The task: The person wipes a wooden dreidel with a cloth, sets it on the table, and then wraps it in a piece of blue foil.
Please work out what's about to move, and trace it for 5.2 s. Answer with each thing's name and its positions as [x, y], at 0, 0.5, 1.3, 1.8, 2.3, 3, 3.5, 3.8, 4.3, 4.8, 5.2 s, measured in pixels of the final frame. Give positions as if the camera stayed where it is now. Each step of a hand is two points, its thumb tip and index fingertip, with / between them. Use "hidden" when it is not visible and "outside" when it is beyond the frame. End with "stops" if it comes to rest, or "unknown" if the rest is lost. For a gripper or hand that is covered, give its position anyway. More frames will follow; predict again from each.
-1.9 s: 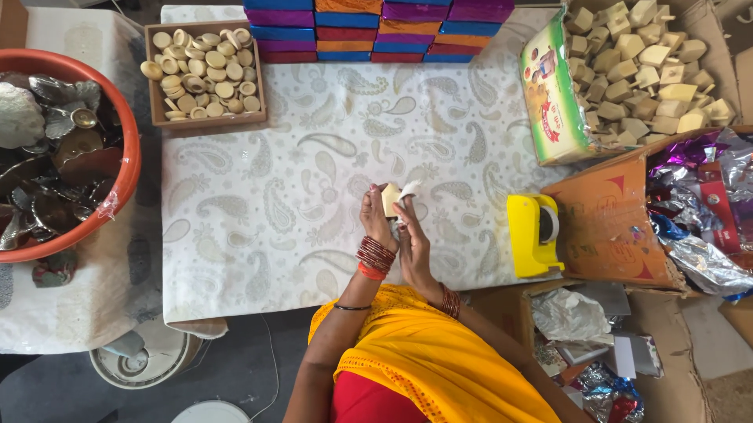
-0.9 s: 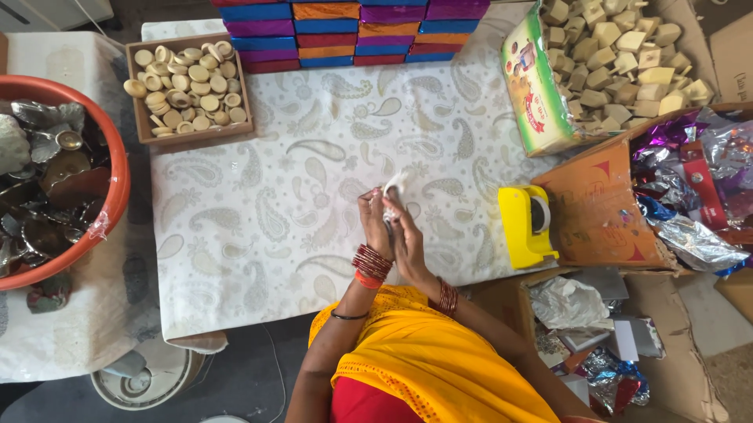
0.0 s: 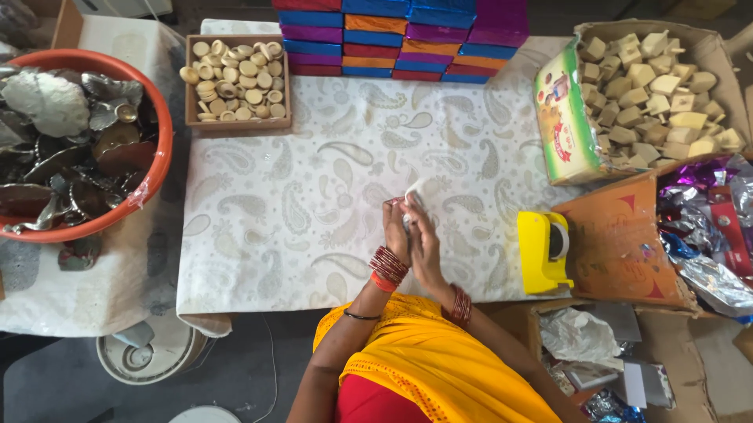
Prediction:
small white cloth: [412, 196] [413, 200] [419, 193] [419, 194] [431, 196] [421, 209] [421, 211] [423, 205] [423, 216] [425, 208] [414, 216]
left hand: [405, 209]/[412, 202] [394, 201]/[405, 200] [411, 207]/[417, 207] [428, 212]/[420, 207] [422, 211]/[424, 211] [409, 206]/[417, 208] [409, 205]/[418, 208] [416, 208]/[423, 209] [414, 208]/[421, 211] [413, 209]/[421, 210] [403, 210]/[412, 204]
right hand: [414, 221]/[407, 203] [415, 224]/[410, 201] [434, 193]/[422, 179] [441, 195]/[429, 183] [446, 201]/[442, 182] [430, 224]/[426, 199] [428, 222]/[424, 199] [441, 204]/[433, 184] [436, 208]/[430, 187] [433, 210]/[432, 188] [419, 233]/[417, 206]

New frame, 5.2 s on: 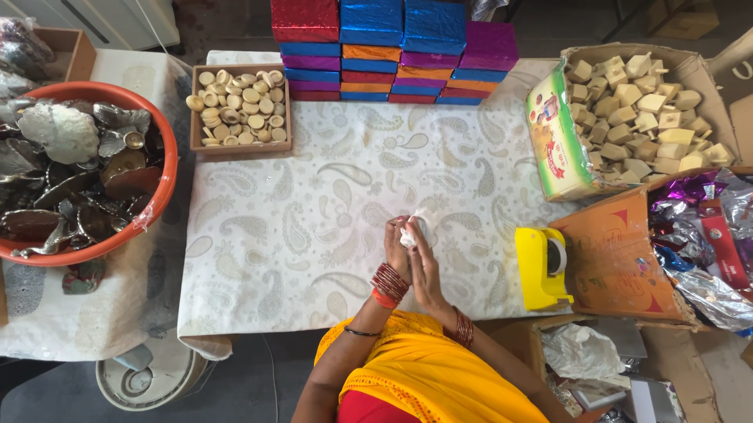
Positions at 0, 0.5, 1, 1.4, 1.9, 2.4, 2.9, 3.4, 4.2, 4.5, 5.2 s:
small white cloth: [412, 230] [411, 233] [414, 234] [428, 219] [422, 219] [425, 222] [420, 223] [428, 221] [424, 223] [418, 228] [416, 248]
left hand: [401, 224]/[410, 218] [403, 223]/[413, 224] [403, 223]/[411, 225] [414, 227]/[419, 228] [415, 229]/[419, 228] [417, 229]/[422, 229] [421, 229]/[426, 225] [421, 227]/[425, 229] [399, 224]/[408, 226] [416, 232]/[418, 235] [396, 223]/[408, 230]
right hand: [416, 246]/[414, 220] [419, 250]/[417, 223] [422, 246]/[422, 220] [437, 229]/[436, 206] [435, 221]/[428, 204] [438, 226]/[435, 207] [442, 219]/[430, 204] [442, 216]/[429, 203] [414, 243]/[412, 223] [419, 227]/[408, 228] [418, 250]/[421, 226]

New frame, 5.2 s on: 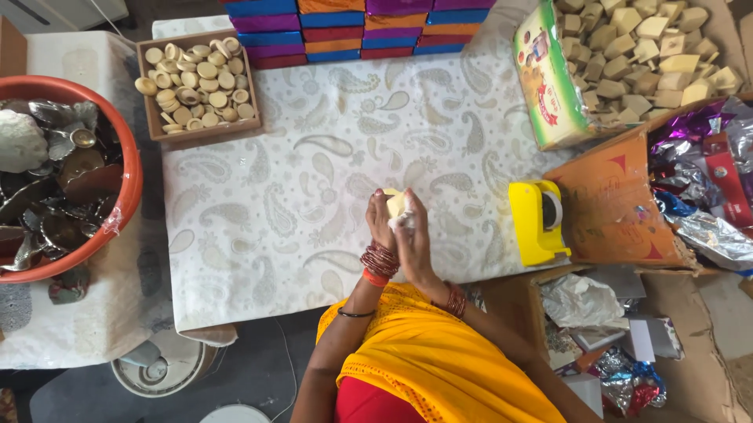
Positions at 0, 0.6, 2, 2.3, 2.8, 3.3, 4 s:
wooden dreidel: [395, 206] [393, 207] hidden [412, 206] [411, 208] [386, 198] [410, 210]
small white cloth: [405, 215] [411, 201] [396, 201] [409, 184] [412, 183] [395, 200] [396, 182]
left hand: [384, 188]/[398, 193] [373, 193]/[397, 199] [384, 192]/[397, 185] [398, 190]/[407, 188] [396, 193]/[407, 188] [374, 197]/[380, 184] [396, 198]/[402, 188]
right hand: [406, 217]/[408, 191] [402, 218]/[397, 194] [398, 204]/[396, 182] [420, 172]/[403, 167] [420, 182]/[411, 165] [390, 220]/[384, 198] [408, 175]/[397, 172]

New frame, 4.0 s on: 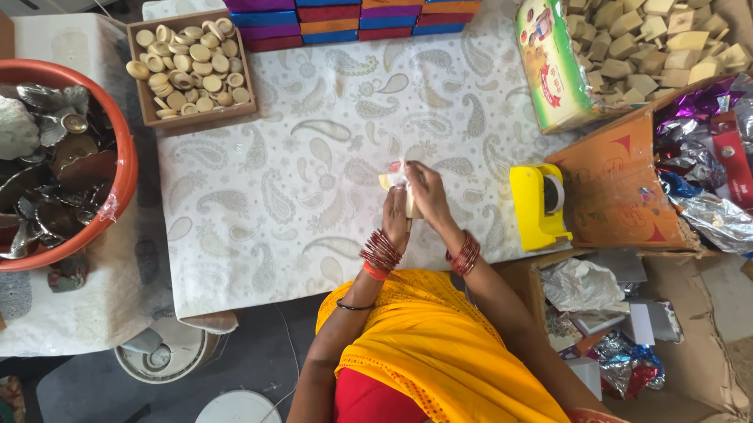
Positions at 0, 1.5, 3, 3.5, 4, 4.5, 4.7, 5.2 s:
wooden dreidel: [412, 206] [386, 189] [410, 204] [407, 205] [395, 195] [408, 199] stops
small white cloth: [397, 177] [424, 193] [405, 174] [407, 181] [415, 192] [395, 191] [409, 168] [404, 172]
left hand: [398, 193]/[403, 183] [364, 174]/[377, 172] [399, 189]/[405, 182] [398, 191]/[401, 181] [381, 183]/[389, 182] [392, 186]/[400, 179] [404, 188]/[408, 183] [399, 188]/[403, 179]
right hand: [408, 169]/[397, 167] [427, 196]/[423, 178] [413, 174]/[403, 165] [412, 172]/[401, 164] [410, 202]/[414, 181] [398, 202]/[402, 175] [423, 172]/[414, 163] [420, 170]/[409, 166]

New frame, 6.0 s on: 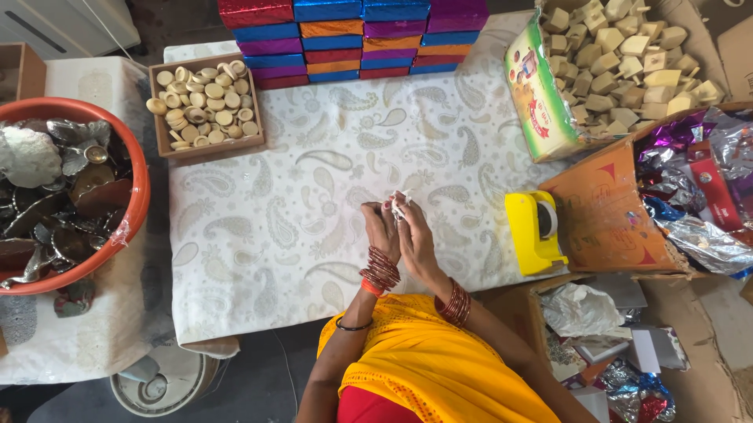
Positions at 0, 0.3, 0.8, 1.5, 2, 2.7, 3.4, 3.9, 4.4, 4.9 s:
left hand: [386, 205]/[384, 208] [406, 211]/[399, 210] [410, 210]/[401, 209] [390, 205]/[393, 204] [393, 209]/[405, 201] [395, 214]/[398, 199] [394, 205]/[402, 205] [386, 206]/[392, 207] stops
right hand: [403, 216]/[395, 198] [411, 202]/[398, 201] [414, 200]/[402, 200] [410, 213]/[405, 196] [409, 216]/[405, 196] [404, 219]/[399, 200] [416, 190]/[401, 183] [401, 220]/[403, 199] [401, 227]/[400, 205] [401, 229]/[401, 205]

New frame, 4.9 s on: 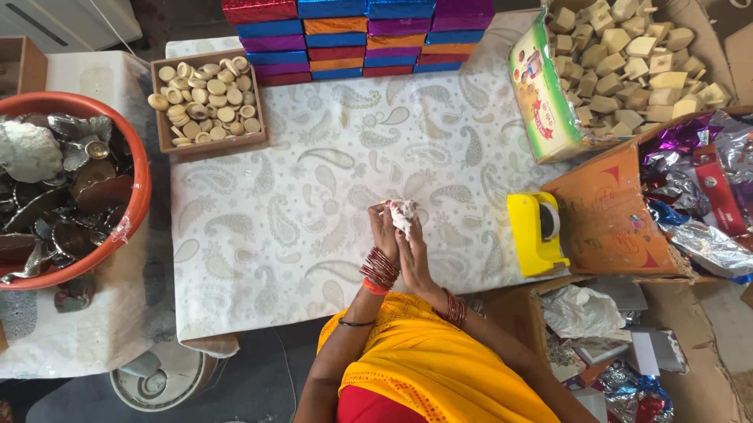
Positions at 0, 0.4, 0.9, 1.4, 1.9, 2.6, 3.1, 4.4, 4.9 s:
wooden dreidel: hidden hidden hidden [404, 225] [401, 225] [399, 266] [402, 221] stops
small white cloth: [402, 215] [412, 203] [412, 200] [405, 200] [401, 196] [416, 247] [444, 250] [443, 243] [425, 230]
left hand: [389, 208]/[392, 208] [395, 210]/[404, 202] [403, 216]/[403, 204] [392, 211]/[399, 209] [389, 212]/[396, 209] [400, 248]/[407, 253] [379, 228]/[376, 218] outside [426, 262]/[447, 238]
right hand: [404, 227]/[405, 203] [412, 216]/[407, 203] [413, 211]/[405, 203] [406, 208]/[397, 203] [412, 200]/[398, 199] [417, 262]/[416, 244] [463, 247]/[447, 242] [446, 247]/[455, 238] [455, 237]/[431, 233]

